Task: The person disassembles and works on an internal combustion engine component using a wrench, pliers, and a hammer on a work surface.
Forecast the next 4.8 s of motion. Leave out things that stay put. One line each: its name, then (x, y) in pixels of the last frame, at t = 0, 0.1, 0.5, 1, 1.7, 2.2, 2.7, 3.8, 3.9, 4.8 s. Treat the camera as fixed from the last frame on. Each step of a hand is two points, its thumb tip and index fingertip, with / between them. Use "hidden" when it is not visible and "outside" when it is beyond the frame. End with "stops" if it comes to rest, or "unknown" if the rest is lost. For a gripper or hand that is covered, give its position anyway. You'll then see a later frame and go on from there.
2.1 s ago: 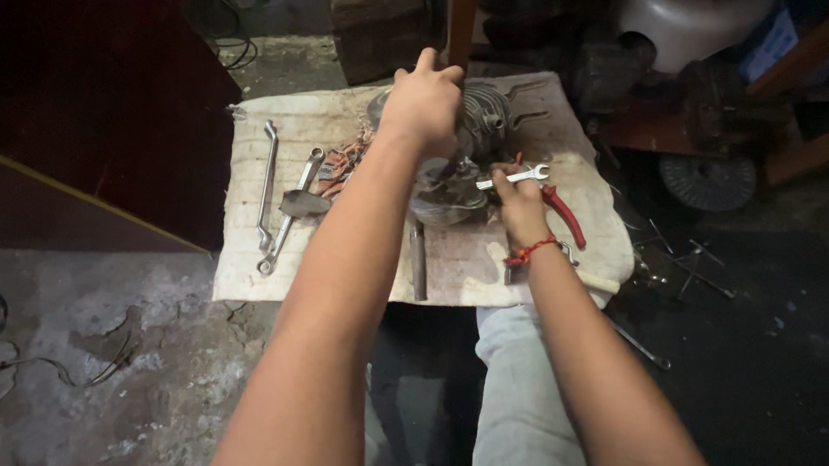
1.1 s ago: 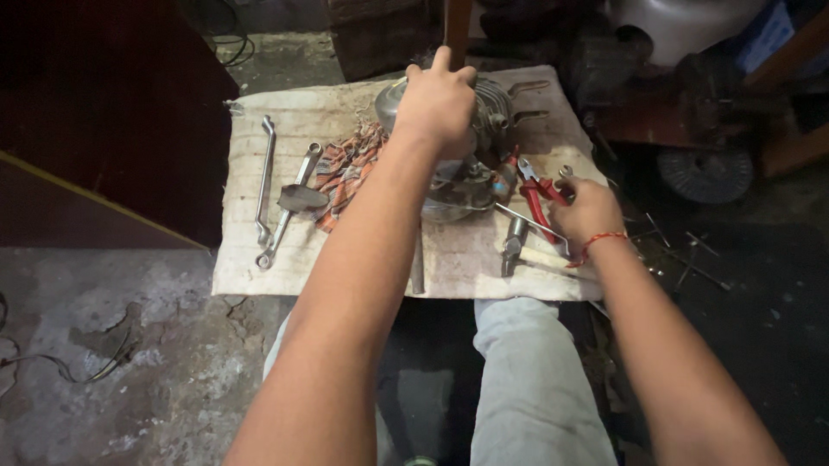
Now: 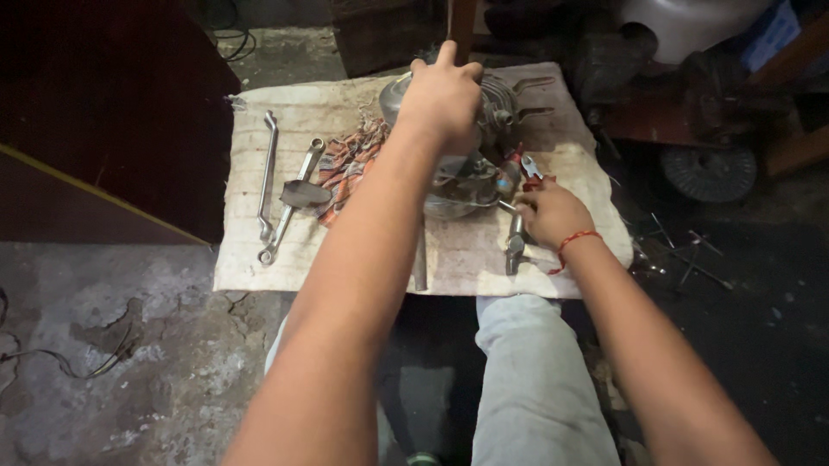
long offset ring spanner: (528, 217) (532, 218) (541, 223) (542, 224) (536, 225) (531, 152) (516, 146) (544, 159) (548, 157) (558, 141)
left hand: (457, 128)/(458, 113) (457, 130)/(458, 113) (460, 133)/(464, 110) (498, 105)/(479, 63) (477, 107)/(463, 80) (489, 102)/(462, 92) (499, 95)/(471, 97) (465, 146)/(479, 134) (463, 143)/(475, 132) (475, 150)/(483, 128)
right hand: (524, 211)/(515, 203) (508, 221)/(518, 209) (510, 209)/(511, 205) (509, 211)/(512, 206) (507, 216)/(514, 205) (538, 152)/(538, 153) (511, 142)/(519, 158) (552, 187)/(541, 187) (530, 194)/(525, 183) (484, 185)/(489, 180)

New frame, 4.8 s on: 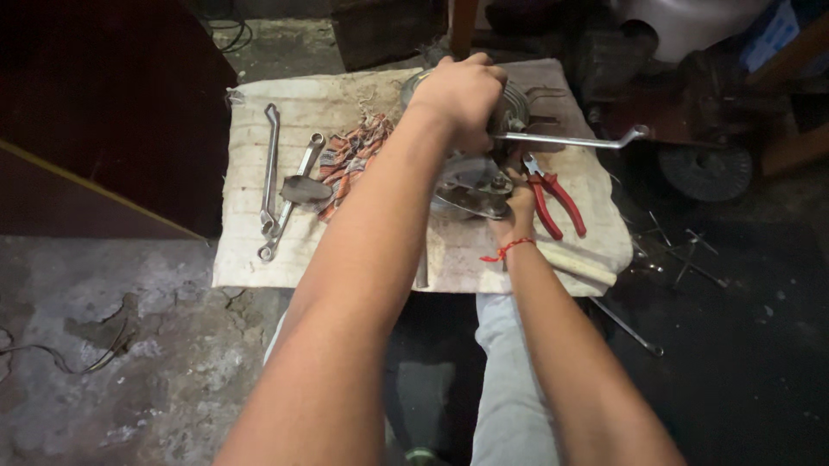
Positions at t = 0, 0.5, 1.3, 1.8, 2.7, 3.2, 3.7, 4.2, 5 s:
long offset ring spanner: (570, 141) (572, 130) (523, 95) (519, 107) (532, 103) (539, 109) (573, 170) (564, 196) (568, 188)
left hand: (476, 145)/(484, 124) (485, 142)/(494, 126) (479, 138)/(504, 119) (512, 116)/(513, 78) (525, 101)/(503, 73) (518, 109)/(502, 77) (513, 118)/(492, 88) (510, 118)/(495, 86) (518, 119)/(503, 90)
right hand: (484, 181)/(489, 176) (477, 187)/(483, 181) (532, 162)/(531, 140) (500, 129)/(506, 96) (487, 141)/(501, 131) (527, 139)/(536, 131) (615, 122)/(628, 113) (596, 171)/(578, 183) (587, 165)/(563, 182)

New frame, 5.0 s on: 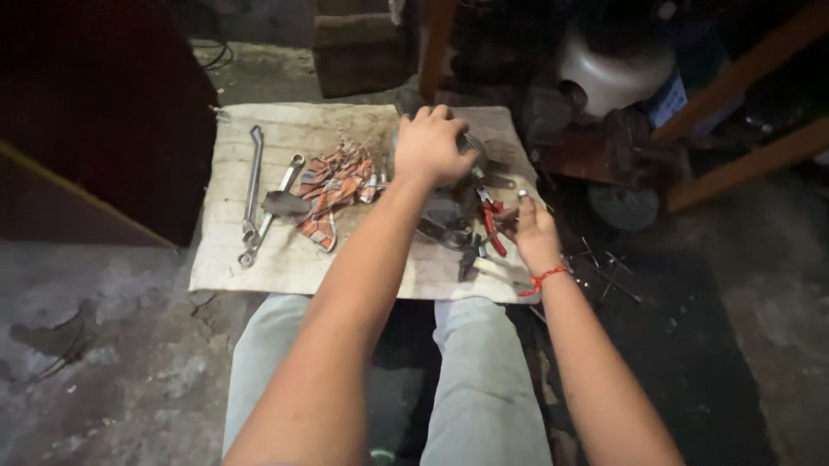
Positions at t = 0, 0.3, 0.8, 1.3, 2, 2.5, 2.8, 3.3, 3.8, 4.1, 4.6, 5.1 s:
long offset ring spanner: (513, 215) (498, 215) (492, 231) (468, 234) stops
left hand: (472, 156)/(460, 133) (472, 151)/(460, 129) (466, 148)/(473, 141) (469, 149)/(471, 142) (470, 155)/(433, 118) (470, 175)/(451, 123) (468, 173)/(450, 126) (470, 174)/(457, 130) (472, 179)/(461, 129) (478, 179)/(467, 128) (475, 169)/(448, 112) (454, 183)/(452, 120)
right hand: (527, 197)/(509, 210) (496, 212)/(486, 213) (471, 202)/(468, 214) (438, 202)/(454, 208) (438, 225)/(440, 226) (456, 223)/(455, 222) (471, 247)/(458, 213) (480, 256)/(459, 210) (489, 254)/(463, 215) (479, 251)/(486, 243) (480, 253)/(487, 227) (479, 255)/(480, 251)

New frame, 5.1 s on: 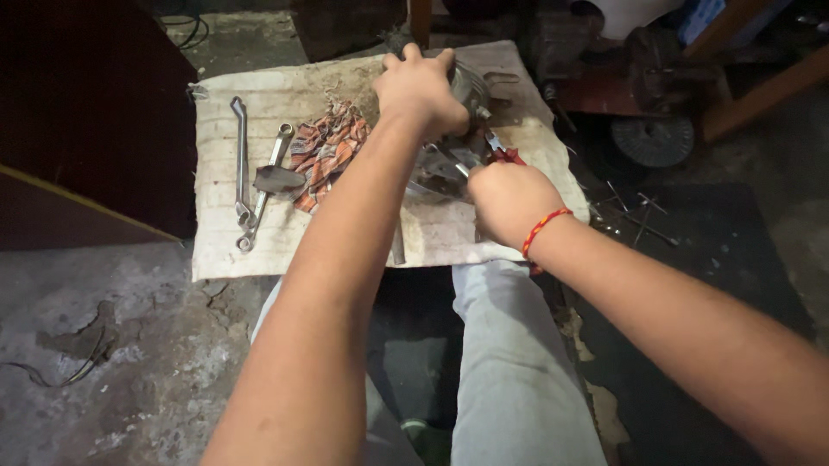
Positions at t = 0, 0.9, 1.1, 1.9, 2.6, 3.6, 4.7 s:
small hammer with white handle: (483, 229) (483, 229) (483, 229) (483, 229) (483, 229) (483, 229) (505, 222)
left hand: (455, 127)/(445, 51) (469, 125)/(456, 52) (469, 124)/(450, 49) (476, 115)/(450, 54) (492, 114)/(437, 54) (471, 111)/(429, 63) (475, 74)/(427, 43)
right hand: (491, 207)/(492, 203) (468, 199)/(491, 193) (476, 204)/(496, 198) (473, 205)/(494, 199) (501, 196)/(502, 196) (493, 214)/(498, 199) (512, 236)/(517, 214)

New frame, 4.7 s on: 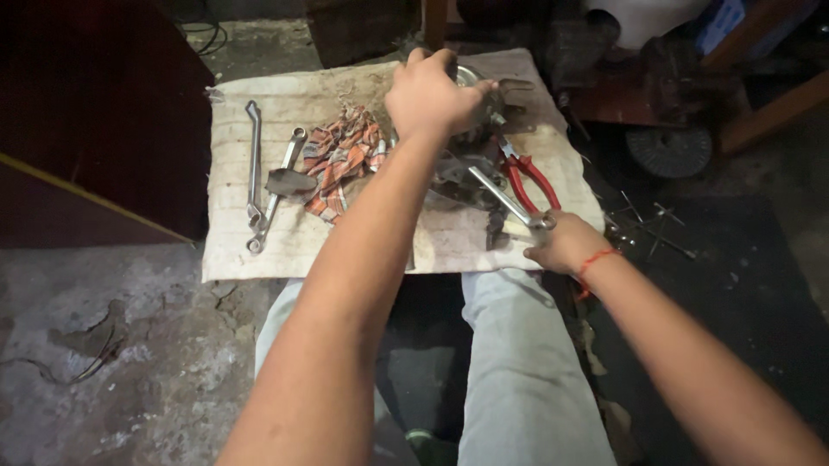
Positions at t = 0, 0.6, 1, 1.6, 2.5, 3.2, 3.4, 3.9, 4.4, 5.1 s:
long offset ring spanner: (500, 194) (500, 194) (500, 194) (500, 194) (500, 194) (500, 194) (500, 194) (500, 194) (494, 152) (474, 29)
small hammer with white handle: (521, 230) (518, 273) (529, 210) (518, 213) (517, 221) (527, 218) (559, 176) (548, 177) (544, 169) (544, 169)
left hand: (494, 83)/(447, 53) (439, 147)/(468, 63) (430, 134)/(448, 36) (431, 144)/(422, 131) (453, 144)/(412, 120) (454, 147)/(416, 121) (452, 144)/(417, 121) (452, 147)/(419, 126) (456, 148)/(417, 128) (406, 149)/(409, 153)
right hand: (527, 245)/(532, 223) (532, 287)/(531, 273) (543, 234)/(539, 215) (531, 231)/(526, 198) (536, 241)/(531, 215) (545, 240)/(540, 205) (570, 205)/(570, 173) (550, 175)/(554, 169) (504, 185)/(506, 191) (460, 57)/(473, 56)

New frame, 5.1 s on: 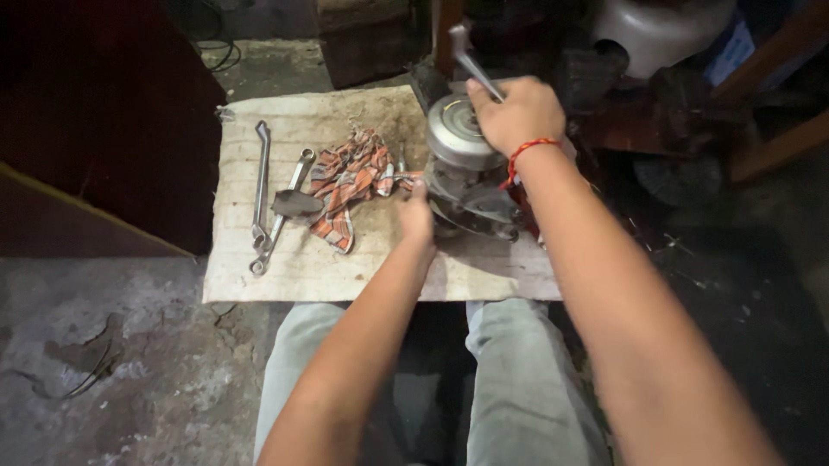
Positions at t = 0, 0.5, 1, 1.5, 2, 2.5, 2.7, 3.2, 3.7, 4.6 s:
small grey engine with finned cylinder and flywheel: (466, 162) (490, 163) (470, 153) (406, 141) (406, 141) (431, 164) (445, 167) (429, 165) (426, 167) (421, 166)
long offset ring spanner: (492, 88) (554, 123) (518, 95) (481, 108) (485, 94) (485, 154) (491, 169) (469, 145) (473, 151) (464, 156)
left hand: (411, 176)/(414, 179) (447, 182)/(426, 189) (425, 173)/(422, 170) (368, 147)/(340, 130) (361, 155)/(332, 132) (423, 144)/(397, 141) (428, 145)/(412, 142) (400, 139)/(387, 145) (401, 144)/(387, 146) (402, 152)/(393, 152)
right hand: (469, 93)/(482, 91) (542, 116)/(522, 134) (524, 113)/(511, 131) (489, 120)/(469, 131) (483, 110)/(474, 111) (476, 152)/(483, 146) (485, 163)/(488, 157) (469, 149)/(474, 143) (469, 150)/(476, 145) (463, 156)/(466, 151)

